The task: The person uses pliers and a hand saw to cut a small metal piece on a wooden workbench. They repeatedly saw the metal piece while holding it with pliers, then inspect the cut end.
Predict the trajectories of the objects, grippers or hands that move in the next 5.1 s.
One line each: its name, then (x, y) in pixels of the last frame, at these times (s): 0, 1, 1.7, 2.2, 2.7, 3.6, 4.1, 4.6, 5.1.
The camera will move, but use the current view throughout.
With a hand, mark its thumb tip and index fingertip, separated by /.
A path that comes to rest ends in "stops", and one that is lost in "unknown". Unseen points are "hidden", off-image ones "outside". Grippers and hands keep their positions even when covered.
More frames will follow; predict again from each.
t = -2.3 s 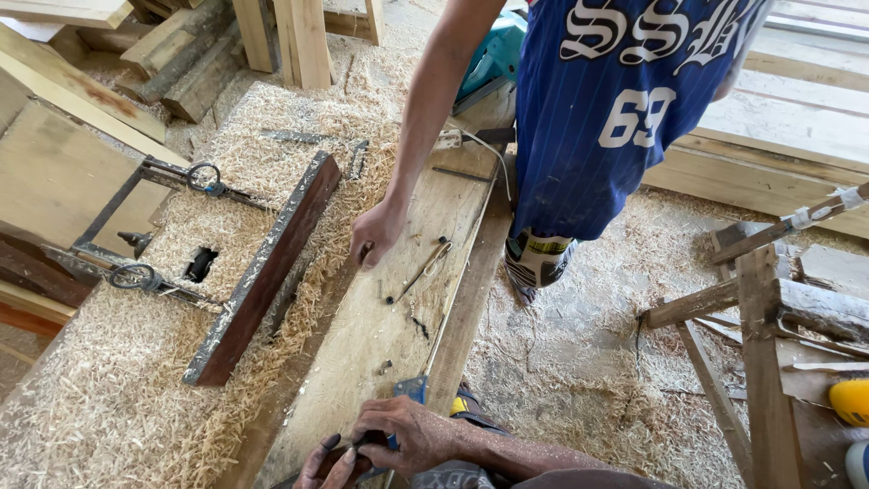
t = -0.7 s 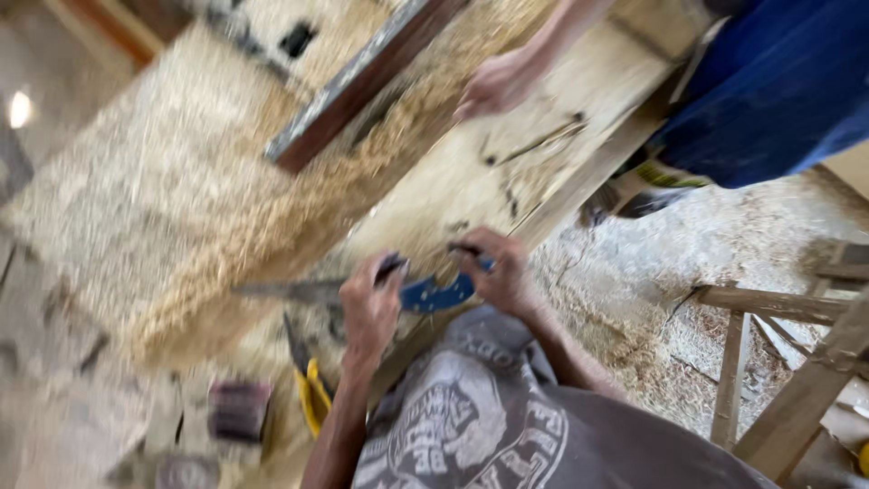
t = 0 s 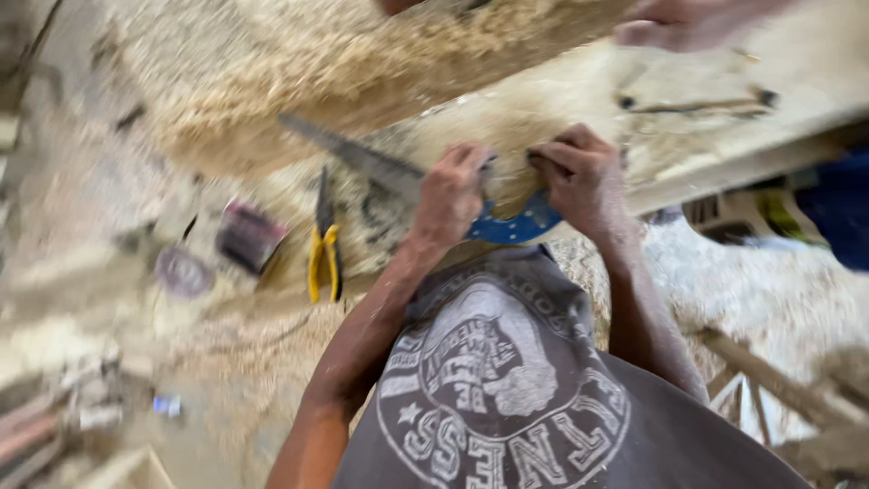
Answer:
hand saw with blue handle: (405, 181) (405, 181) (405, 181) (405, 181) (405, 181) (405, 181) (405, 181) (396, 190) (374, 198)
small dark metal rod piece: (485, 163) (427, 189) (504, 151) (531, 169) (527, 186) (542, 185) (539, 188) (427, 218) (416, 233)
left hand: (480, 178)/(491, 153) (432, 193)/(432, 180) (525, 167)/(521, 155) (531, 174)/(529, 157) (529, 190)/(532, 169) (537, 197)/(538, 178) (537, 200)/(537, 179) (437, 223)/(435, 211) (422, 239)/(416, 227)
right hand: (536, 161)/(532, 149) (544, 159)/(540, 143) (558, 166)/(558, 155) (559, 169)/(560, 154) (546, 175)/(540, 182) (566, 189)/(552, 184) (560, 192)/(549, 190) (504, 238)/(514, 203) (491, 245)/(470, 208)

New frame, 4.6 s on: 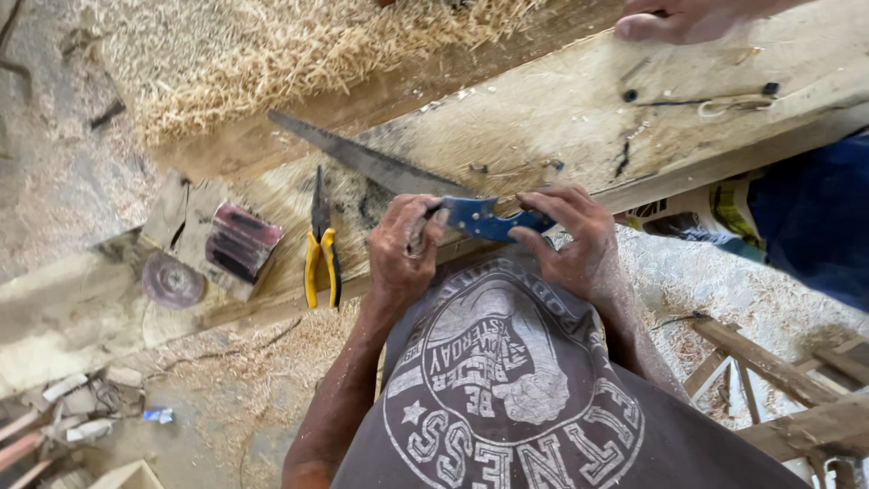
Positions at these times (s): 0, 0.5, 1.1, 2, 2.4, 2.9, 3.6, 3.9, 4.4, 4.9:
hand saw with blue handle: (405, 178) (383, 184) (471, 174) (458, 199) (422, 177) (402, 171) (375, 205) (395, 245) stops
yellow-handled needle-nose pliers: (320, 236) (320, 236) (320, 236) (320, 236) (320, 236) (320, 236) (320, 236) (320, 236) (320, 236) (363, 238)
small dark metal rod piece: (433, 209) (418, 226) (425, 226) (430, 223) (423, 224) (389, 284) (376, 315) (365, 313) (385, 291) hidden
left hand: (443, 216)/(442, 203) (424, 232)/(418, 220) (428, 235)/(422, 221) (435, 235)/(429, 221) (438, 238)/(431, 219) (395, 283)/(393, 273) (386, 316)/(384, 303) (379, 314)/(379, 299) (387, 294)/(388, 279) (379, 271)/(338, 253)
right hand: (513, 233)/(524, 197) (496, 240)/(477, 200) (512, 242)/(524, 213) (498, 260)/(517, 222) (478, 228)/(481, 199) (474, 234)/(472, 201) (446, 246)/(453, 200) (440, 263)/(441, 236) (399, 307)/(392, 295) (429, 223)/(435, 213)

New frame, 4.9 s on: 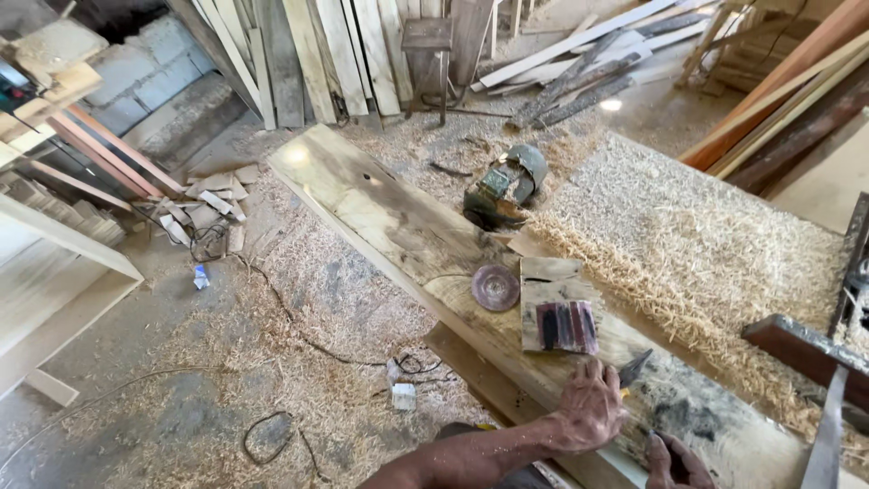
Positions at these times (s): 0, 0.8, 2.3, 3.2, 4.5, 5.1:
yellow-handled needle-nose pliers: (614, 386) (576, 413) (575, 428) (565, 426) (545, 429) (545, 428)
small dark metal rod piece: hidden hidden hidden (617, 389) (618, 414) (619, 415)
left hand: (621, 416)/(606, 375) (580, 420)/(575, 418) (581, 417)/(589, 427) (577, 446)/(567, 433) (548, 451)/(540, 428) (548, 448)/(539, 430)
right hand: (655, 435)/(657, 434) (648, 425)/(655, 418) (621, 374)/(621, 373) (619, 395)/(626, 388) (622, 416)/(622, 410) (622, 418)/(622, 410)

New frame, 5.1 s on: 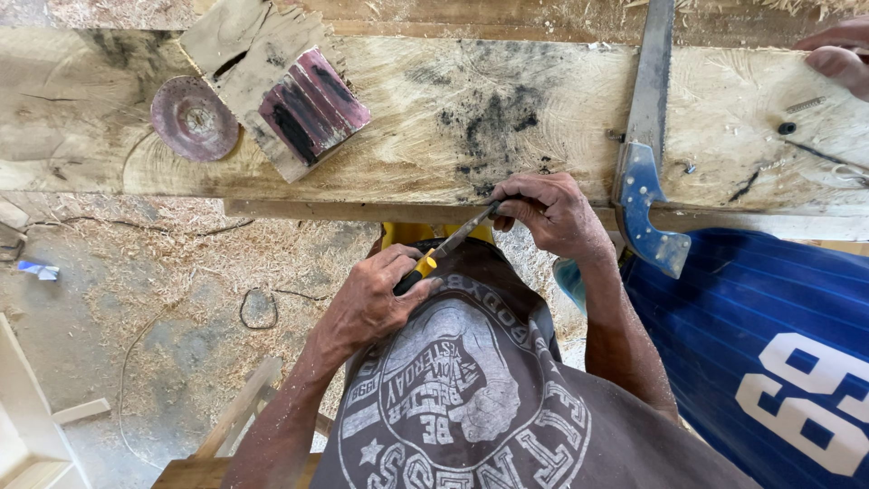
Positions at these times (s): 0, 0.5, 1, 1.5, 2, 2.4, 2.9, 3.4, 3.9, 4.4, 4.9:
hand saw with blue handle: (646, 120) (646, 120) (646, 120) (646, 120) (646, 120) (646, 120) (646, 120) (646, 120) (646, 120) (723, 55) (731, 88)
yellow-handled needle-nose pliers: (429, 261) (428, 261) (427, 261) (427, 262) (427, 261) (429, 262) (427, 260) (406, 250) (400, 252) (388, 240) (393, 232)
small dark metal rod piece: (494, 204) (494, 205) (493, 206) (493, 205) (492, 205) (488, 213) (487, 213) (468, 200) (462, 197) (459, 182) (467, 176)
left hand: (435, 291)/(422, 271) (434, 290)/(421, 271) (433, 290)/(421, 271) (434, 291)/(421, 273) (433, 289)/(421, 273) (438, 290)/(420, 269) (441, 281)/(425, 257) (420, 267)/(403, 265) (410, 267)/(394, 265) (397, 258)/(385, 252) (393, 251)/(384, 245)
right hand: (496, 211)/(494, 199) (497, 211)/(496, 199) (496, 209)/(494, 199) (496, 210)/(494, 199) (497, 209)/(493, 198) (491, 210)/(490, 201) (490, 209)/(489, 206) (558, 184)/(551, 172) (739, 99)/(721, 54) (798, 155)/(847, 118) (757, 196)/(798, 181)

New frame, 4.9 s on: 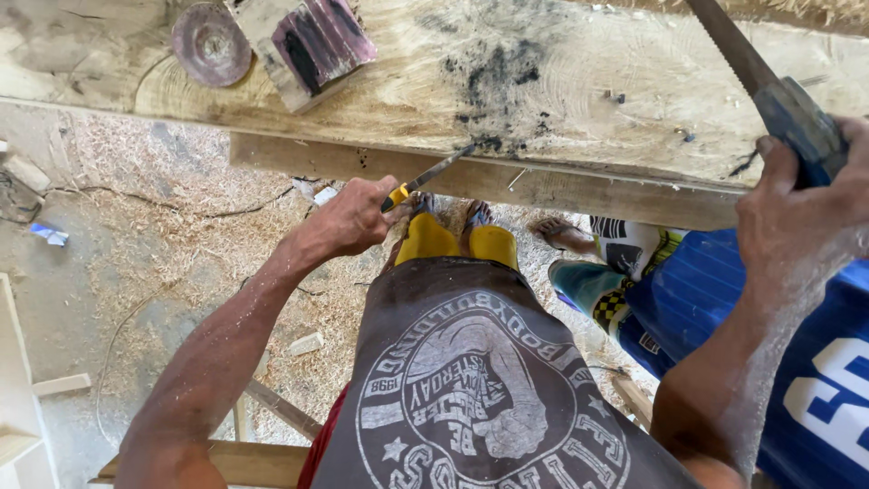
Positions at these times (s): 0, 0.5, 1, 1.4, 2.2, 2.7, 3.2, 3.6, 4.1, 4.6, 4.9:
hand saw with blue handle: (750, 68) (584, 146) (557, 187) (552, 194) (541, 194) (537, 156) (500, 142) (494, 145) (490, 148) (494, 162) (491, 165)
yellow-handled needle-nose pliers: (399, 194) (408, 194) (402, 200) (398, 209) (403, 212) (412, 198) (414, 201) stops
small dark metal rod piece: (477, 143) (485, 159) (482, 163) (481, 163) (485, 172) stops
right hand: (769, 160)/(811, 143) (585, 222)/(582, 224) (569, 253)/(541, 244) (567, 259)/(534, 254) (545, 259)/(528, 256) (518, 246)/(537, 233) (511, 227)/(535, 203) (509, 229)/(531, 205) (503, 230)/(517, 209) (505, 239)/(521, 221) (507, 248)/(523, 231)

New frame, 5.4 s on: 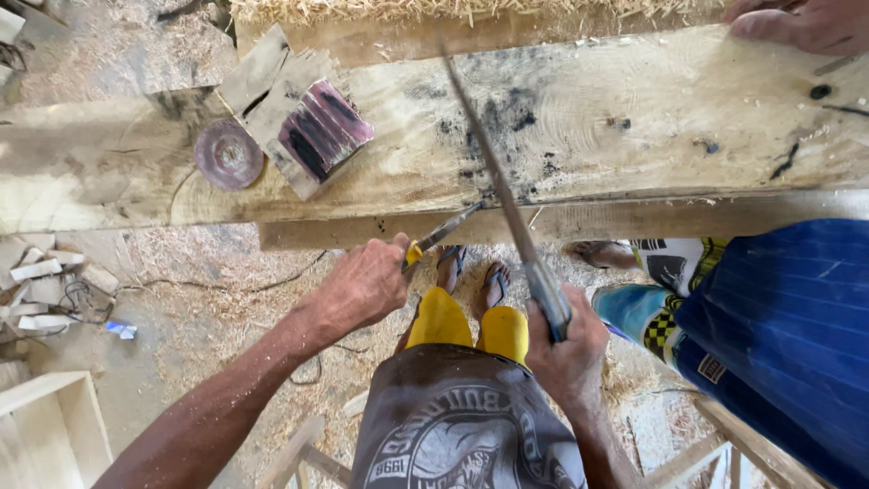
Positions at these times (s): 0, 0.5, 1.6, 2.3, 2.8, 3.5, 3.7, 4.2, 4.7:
hand saw with blue handle: (511, 211) (475, 165) (480, 179) (490, 215) (503, 186) (476, 165) (476, 166) (481, 188) (490, 200)
left hand: (402, 267)/(395, 257) (386, 274)/(389, 255) (393, 265)/(392, 255) stops
right hand: (529, 291)/(541, 280) (495, 250)/(513, 234) (497, 260)/(516, 250) (512, 297)/(527, 282) (519, 268)/(534, 260) (495, 251)/(509, 240) (494, 251)/(510, 236) (499, 262)/(518, 250) (506, 282)/(523, 271)

